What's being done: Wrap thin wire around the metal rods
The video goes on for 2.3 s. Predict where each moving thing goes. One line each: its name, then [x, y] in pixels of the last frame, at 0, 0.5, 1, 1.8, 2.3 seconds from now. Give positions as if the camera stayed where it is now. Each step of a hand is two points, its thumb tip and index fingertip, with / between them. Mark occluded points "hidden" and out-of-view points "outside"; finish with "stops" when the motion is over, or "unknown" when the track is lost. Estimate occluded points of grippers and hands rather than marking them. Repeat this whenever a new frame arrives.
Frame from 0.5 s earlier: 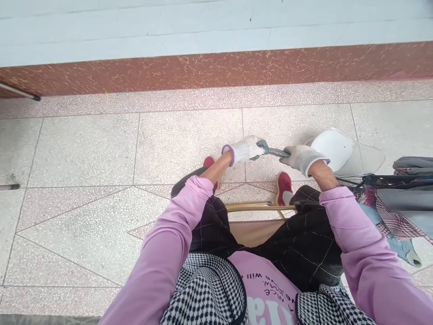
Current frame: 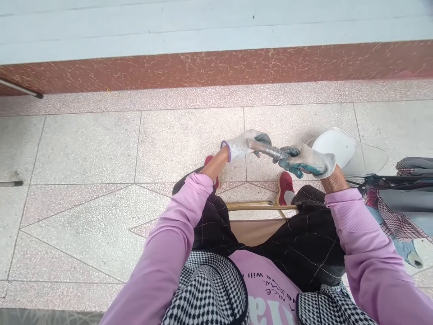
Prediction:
wire-wrapped metal rod bundle: [268, 150] [272, 136] [264, 135] [257, 136] [250, 132]
short thin metal rod: hidden [239, 170] hidden hidden [253, 162]
left hand: [274, 143]/[272, 145] [269, 142]/[268, 144] [264, 143]/[265, 146] [265, 134]/[268, 134] [261, 122]/[263, 128]
right hand: [276, 168]/[277, 164] [274, 148]/[279, 147] [268, 153]/[271, 151] [266, 139]/[265, 139] [255, 148]/[257, 149]

